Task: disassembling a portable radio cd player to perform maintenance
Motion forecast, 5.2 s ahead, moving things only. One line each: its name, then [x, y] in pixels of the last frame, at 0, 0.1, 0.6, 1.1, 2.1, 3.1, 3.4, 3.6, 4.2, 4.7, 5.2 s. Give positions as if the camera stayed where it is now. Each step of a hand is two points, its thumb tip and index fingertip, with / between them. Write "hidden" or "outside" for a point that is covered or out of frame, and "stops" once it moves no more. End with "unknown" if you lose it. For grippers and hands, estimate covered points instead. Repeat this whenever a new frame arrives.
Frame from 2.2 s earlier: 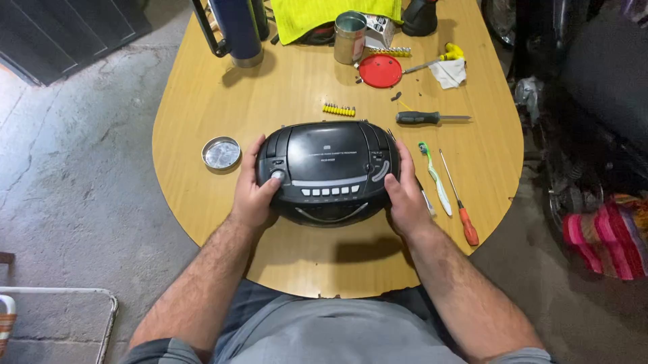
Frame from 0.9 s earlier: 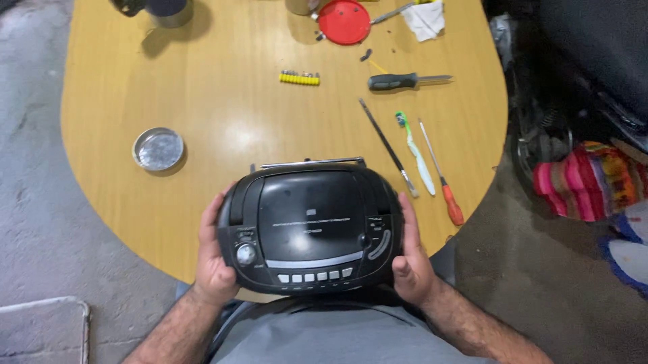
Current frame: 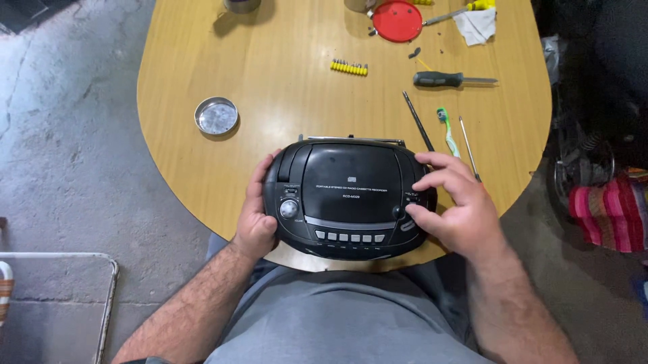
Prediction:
black portable radio CD player: [347, 200] [349, 200] [346, 201] [347, 207] [351, 213] [352, 203] [351, 201] [352, 202] [341, 204] [343, 204] [349, 203]
black CD compartment lid: [351, 186] [351, 186] [353, 186] [359, 168] [359, 168] [522, 124] [506, 124] stops
CD with printed label: hidden hidden hidden [356, 196] [356, 196] [356, 196] [356, 196] [356, 196] [357, 192] [354, 193] [530, 150]
left hand: [272, 224]/[266, 156] [273, 223]/[268, 156] [272, 225]/[267, 157] [292, 218]/[275, 149] [301, 177]/[310, 157] [276, 222]/[281, 169] stops
right hand: [410, 205]/[420, 183] [410, 209]/[416, 185] [399, 209]/[401, 189] [414, 183]/[399, 165] [416, 165]/[403, 166] [543, 141]/[550, 151] [537, 141]/[537, 154] [505, 151]/[515, 129] [374, 235]/[357, 194] [367, 223]/[364, 197] [505, 203]/[586, 95]

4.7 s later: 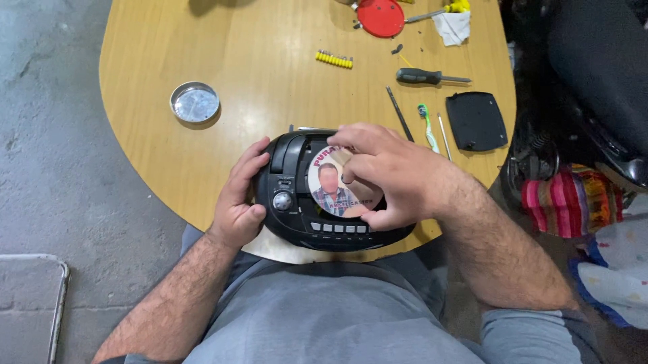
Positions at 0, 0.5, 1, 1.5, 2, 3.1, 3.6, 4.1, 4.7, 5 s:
black portable radio CD player: [335, 191] [342, 191] [341, 191] [340, 189] [340, 190] [344, 188] [350, 188] [342, 190] stops
CD with printed label: [344, 181] [510, 139] [508, 118] [485, 117] [478, 121] stops
long red-handled screwdriver: [444, 138] [444, 138] [444, 138] [444, 138] [444, 138] [481, 159] [500, 172] [476, 179] [488, 181] [473, 166]
left hand: [263, 209]/[269, 157] [264, 210]/[269, 157] [266, 215]/[268, 155] [262, 212]/[266, 154] [262, 214]/[265, 153] [264, 210]/[266, 150] [270, 219]/[269, 148] [272, 237]/[259, 146] [278, 221]/[255, 175] [303, 246]/[250, 188]
right hand: [358, 210]/[356, 184] [487, 188]/[562, 89] [483, 140]/[542, 115] [472, 142]/[515, 109] [477, 151]/[519, 114] [474, 190]/[459, 184] [444, 193]/[435, 201] [423, 208]/[430, 205] [428, 201]/[436, 208] [422, 189]/[421, 198]

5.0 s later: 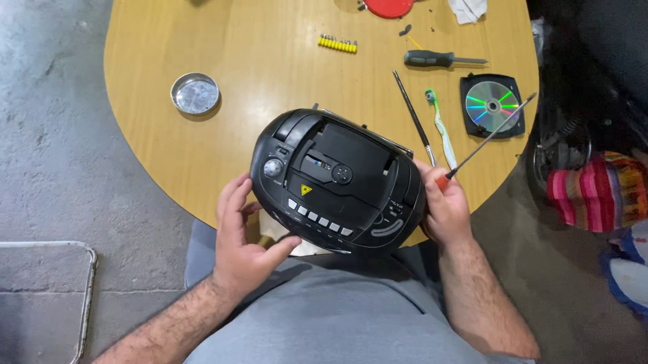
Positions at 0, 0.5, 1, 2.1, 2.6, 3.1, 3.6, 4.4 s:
black portable radio CD player: [337, 182] [358, 195] [357, 187] [321, 185] [355, 146] [349, 144] [345, 143] [342, 142]
long red-handled screwdriver: [472, 156] [454, 226] [479, 214] [498, 194] [546, 208] [549, 199] [605, 241] [507, 215]
left hand: [297, 239]/[243, 180] [303, 227]/[296, 120] [284, 176]/[297, 132] [237, 244]/[238, 134] [250, 108]/[297, 125] [271, 141]/[262, 99] [292, 192]/[253, 110] [293, 193]/[253, 114]
right hand: [426, 180]/[426, 189] [411, 248]/[436, 240] [420, 231]/[423, 235] [450, 199]/[428, 212] [485, 207]/[463, 216] [494, 200]/[471, 207] [540, 260]/[572, 245] [539, 234]/[631, 223]

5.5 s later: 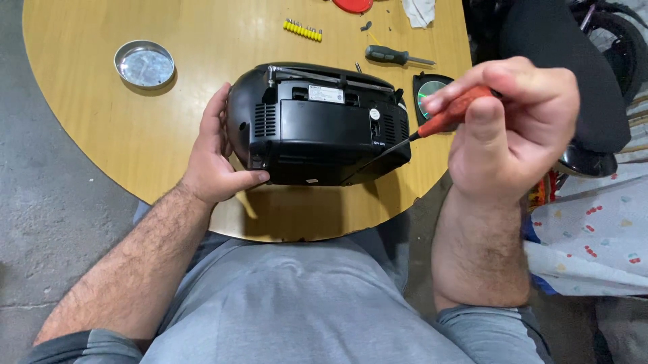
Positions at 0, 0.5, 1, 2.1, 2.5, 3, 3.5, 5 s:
long red-handled screwdriver: [425, 130] [452, 119] [470, 111] [469, 116] [473, 112] [488, 112] [483, 119] [457, 111]
right hand: [480, 106]/[498, 82] [528, 95]/[491, 76] [524, 71]/[484, 96] [527, 98]/[491, 88] [567, 114]/[485, 86] [530, 84]/[483, 108] [519, 107]/[473, 98] [479, 115]/[480, 99]

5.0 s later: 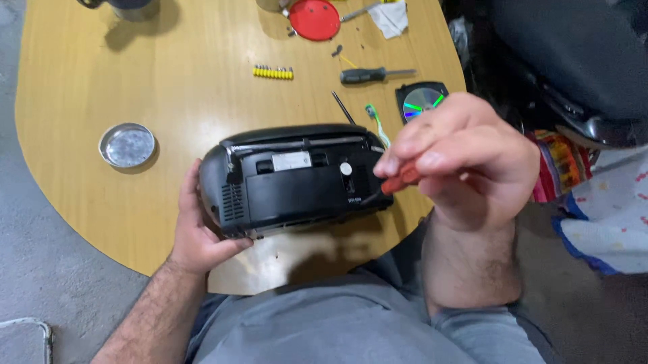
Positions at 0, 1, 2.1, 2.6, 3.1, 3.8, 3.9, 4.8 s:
long red-handled screwdriver: [397, 183] [409, 198] [410, 195] [404, 193] [404, 189] [406, 205] [403, 200] [412, 199]
left hand: [247, 244]/[198, 163] [239, 251]/[171, 154] [392, 201]/[380, 192] [386, 197]/[390, 204] [390, 195]/[405, 194] [395, 205]/[404, 212] [384, 198]/[388, 200] [400, 208]/[371, 197]
right hand: [421, 185]/[419, 167] [418, 189]/[423, 160] [439, 192]/[423, 154] [453, 166]/[422, 156] [445, 166]/[406, 152] [448, 192]/[411, 172] [460, 183]/[410, 161] [442, 185]/[428, 151]

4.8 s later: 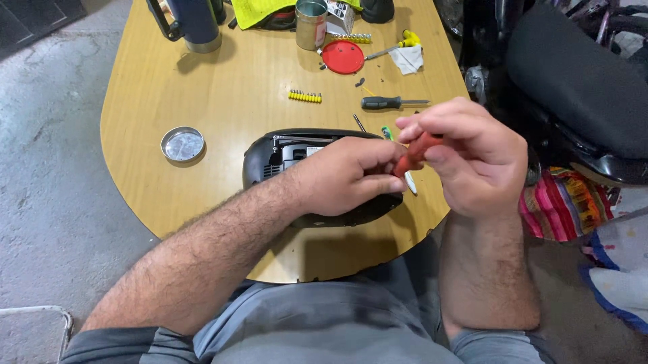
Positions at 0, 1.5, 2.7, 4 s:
long red-handled screwdriver: [407, 162] [408, 162] [408, 170] [394, 185]
left hand: [403, 188]/[380, 176] [402, 182]/[399, 180] [394, 182]/[387, 152] [354, 269]/[355, 211]
right hand: [428, 149]/[420, 126] [426, 158]/[418, 121] [410, 169]/[431, 133] [405, 185]/[420, 155]

